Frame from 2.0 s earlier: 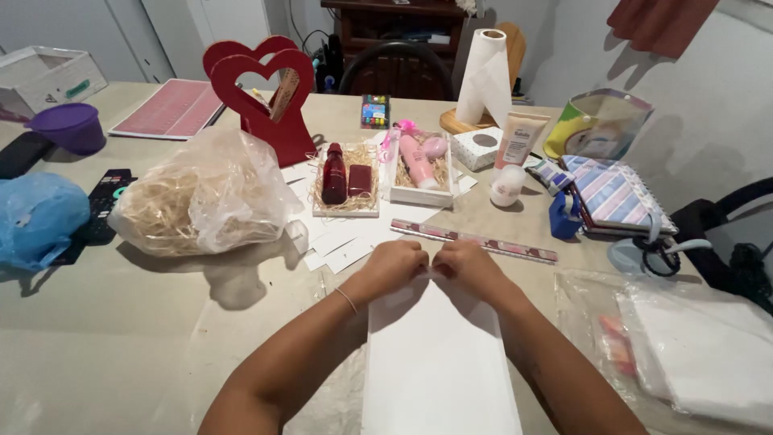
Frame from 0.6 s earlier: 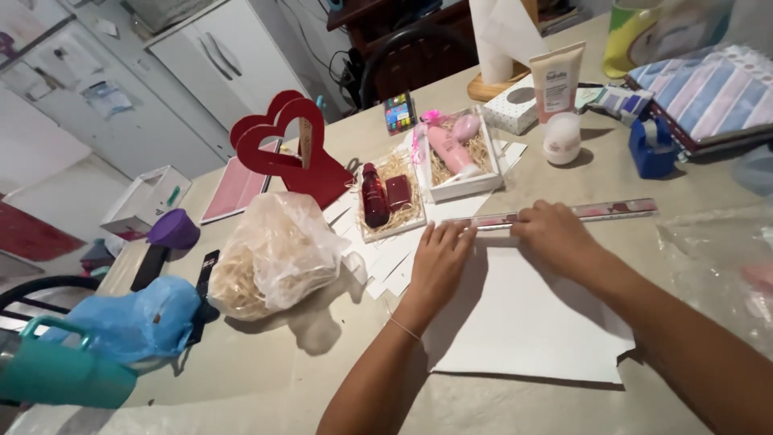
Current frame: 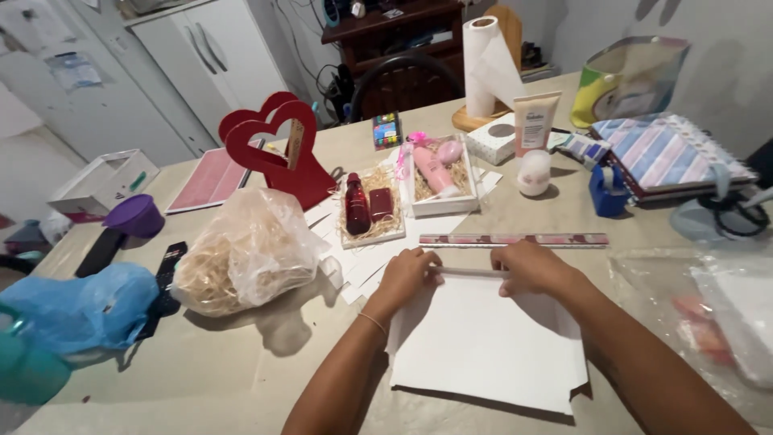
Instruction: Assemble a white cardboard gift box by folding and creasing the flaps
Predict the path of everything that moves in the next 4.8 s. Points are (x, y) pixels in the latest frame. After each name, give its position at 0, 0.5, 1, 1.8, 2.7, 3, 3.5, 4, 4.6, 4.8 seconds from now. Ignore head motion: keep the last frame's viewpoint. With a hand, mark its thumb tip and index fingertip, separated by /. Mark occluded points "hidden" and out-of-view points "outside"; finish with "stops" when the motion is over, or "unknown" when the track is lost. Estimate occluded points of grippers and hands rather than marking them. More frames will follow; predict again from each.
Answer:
white cardboard box blank: (486, 338) (497, 330) (503, 310) (484, 302) (486, 305) (503, 314) (462, 230) (473, 309) (466, 325) (466, 323)
left hand: (437, 280)/(438, 265) (440, 304)/(438, 271) (433, 288)/(426, 261) (414, 267)/(419, 247) (415, 263)/(409, 232) (448, 257)/(433, 224) (405, 219)/(386, 197) (427, 252)/(428, 218) (445, 251)/(440, 224) (444, 248)/(437, 222)
right hand: (505, 296)/(495, 272) (501, 269)/(493, 260) (517, 281)/(501, 238) (546, 259)/(535, 242) (532, 262)/(529, 246) (514, 263)/(503, 247) (519, 218)/(524, 205) (518, 221)/(529, 170) (470, 244)/(456, 222) (468, 239)/(454, 218)

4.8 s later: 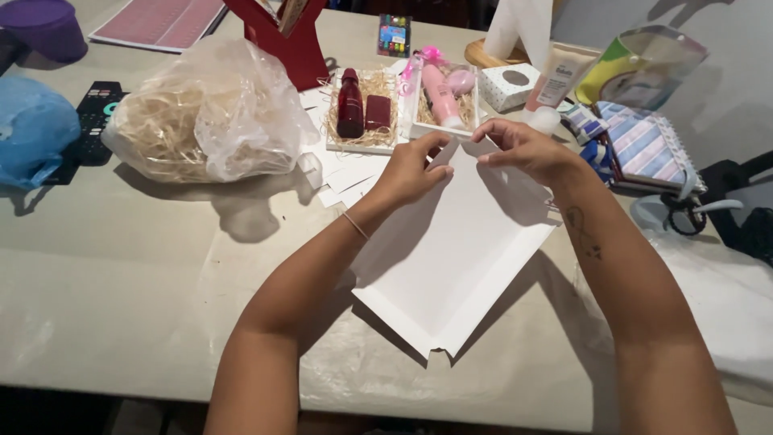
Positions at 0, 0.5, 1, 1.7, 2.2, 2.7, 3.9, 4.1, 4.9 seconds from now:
white cardboard box blank: (449, 245) (447, 249) (445, 246) (487, 247) (447, 245) (468, 221) (469, 220) (470, 221) (460, 219)
left hand: (449, 170)/(450, 142) (450, 171)/(461, 146) (446, 168)/(459, 149) (452, 180)/(460, 156) (432, 167)/(433, 146) (423, 169)/(419, 114) (519, 134)/(511, 123) (512, 139)/(527, 118) (514, 142)/(523, 133)
right hand: (480, 167)/(472, 142) (476, 162)/(466, 149) (478, 155)/(474, 133) (467, 156)/(468, 123) (468, 159)/(468, 129) (514, 169)/(521, 146) (528, 157)/(540, 134) (534, 155)/(542, 132) (544, 150)/(541, 143)

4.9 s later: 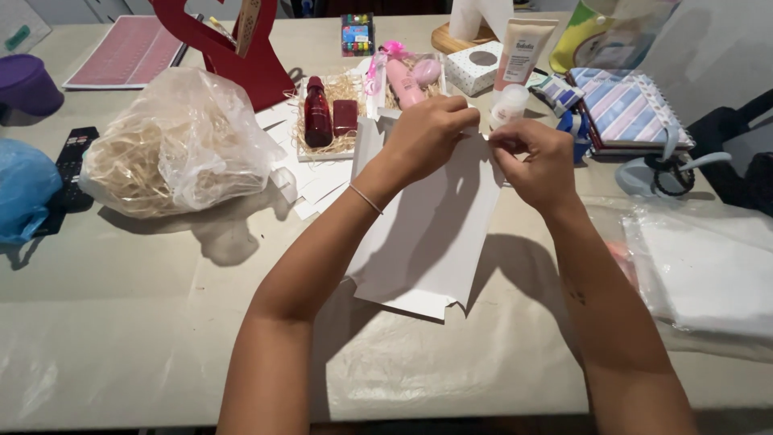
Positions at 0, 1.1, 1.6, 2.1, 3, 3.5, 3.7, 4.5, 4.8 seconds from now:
white cardboard box blank: (425, 220) (427, 228) (435, 224) (428, 220) (450, 236) (448, 233) (446, 234) (451, 240) (451, 242)
left hand: (468, 134)/(475, 124) (479, 134)/(483, 137) (429, 136)/(435, 123) (417, 129)/(417, 116) (396, 183)/(409, 165) (416, 220)/(422, 156) (412, 217)/(418, 176) (407, 197)/(414, 195) (409, 204)/(414, 205)
right hand: (497, 139)/(492, 133) (498, 140)/(506, 135) (493, 146)/(501, 125) (480, 157)/(493, 126) (464, 182)/(457, 170) (457, 220)/(462, 176) (457, 218)/(457, 184) (460, 215)/(457, 211) (455, 216)/(453, 217)

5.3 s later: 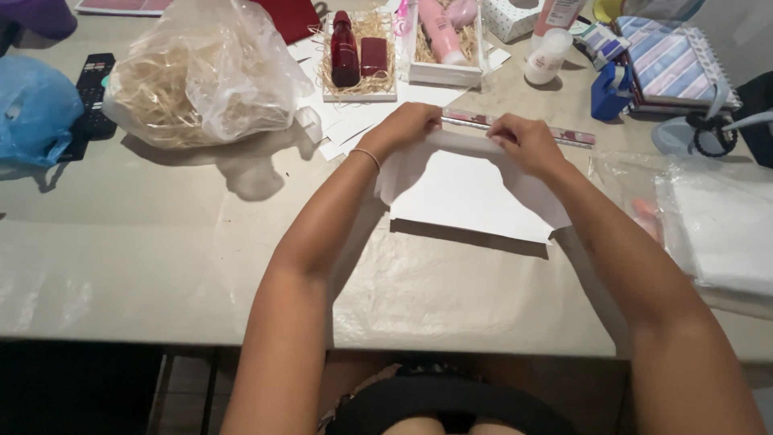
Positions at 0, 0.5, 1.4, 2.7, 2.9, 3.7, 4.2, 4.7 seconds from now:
white cardboard box blank: (471, 190) (469, 195) (470, 197) (466, 201) (463, 197) stops
left hand: (434, 130)/(440, 126) (444, 144)/(456, 122) (452, 146)/(457, 134) (401, 148)/(412, 127) (404, 143)/(422, 127) (408, 160)/(413, 136) (407, 157)/(409, 134) (410, 152)/(409, 141)
right hand: (494, 141)/(489, 132) (478, 149)/(477, 136) (483, 144)/(468, 132) (516, 153)/(515, 146) (512, 168)/(508, 144) (512, 166)/(509, 146) (459, 148)/(454, 130) (424, 135)/(416, 130)

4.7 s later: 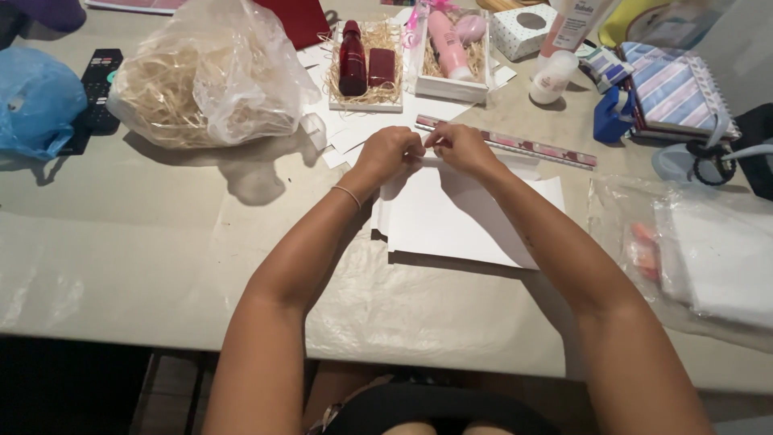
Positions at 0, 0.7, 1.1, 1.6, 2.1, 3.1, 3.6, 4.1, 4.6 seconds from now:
white cardboard box blank: (466, 211) (450, 202) (453, 209) (449, 212) (448, 210) (453, 211) (450, 213) stops
left hand: (417, 163)/(417, 153) (403, 151)/(404, 141) (459, 177)/(473, 149) (476, 162)/(478, 161) (480, 183)/(479, 155) (480, 179)/(480, 166) (475, 172)/(479, 163) stops
right hand: (433, 147)/(425, 141) (510, 157)/(507, 142) (496, 175)/(497, 158) (495, 168)/(497, 162) (485, 181)/(485, 147) (495, 181)/(496, 162) (513, 170)/(509, 149) (512, 169)/(514, 157) (507, 166)/(505, 156)

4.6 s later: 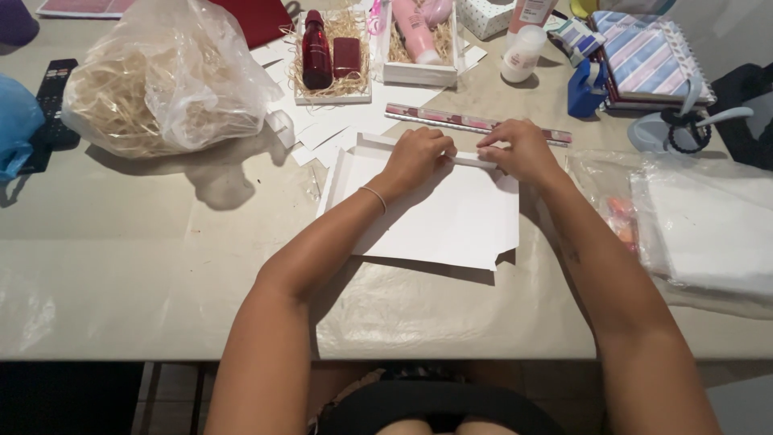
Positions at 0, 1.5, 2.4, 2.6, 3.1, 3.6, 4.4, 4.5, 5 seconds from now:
white cardboard box blank: (423, 205) (422, 208) (433, 197) (436, 200) (450, 201) (446, 199) (421, 193) (418, 194) (419, 182)
left hand: (446, 158)/(449, 158) (380, 150)/(386, 141) (400, 147)/(400, 143) (405, 150)/(404, 147) (383, 154)/(382, 149) (374, 148)/(373, 149) (403, 143)/(402, 136) (399, 145)/(399, 137) (420, 127)/(417, 126)
right hand: (480, 153)/(478, 143) (435, 164)/(433, 152) (436, 147)/(432, 142) (419, 150)/(416, 144) (453, 149)/(449, 145) (468, 149)/(463, 141) (459, 134)/(458, 130) (466, 137)/(467, 134) (469, 127)/(469, 94)

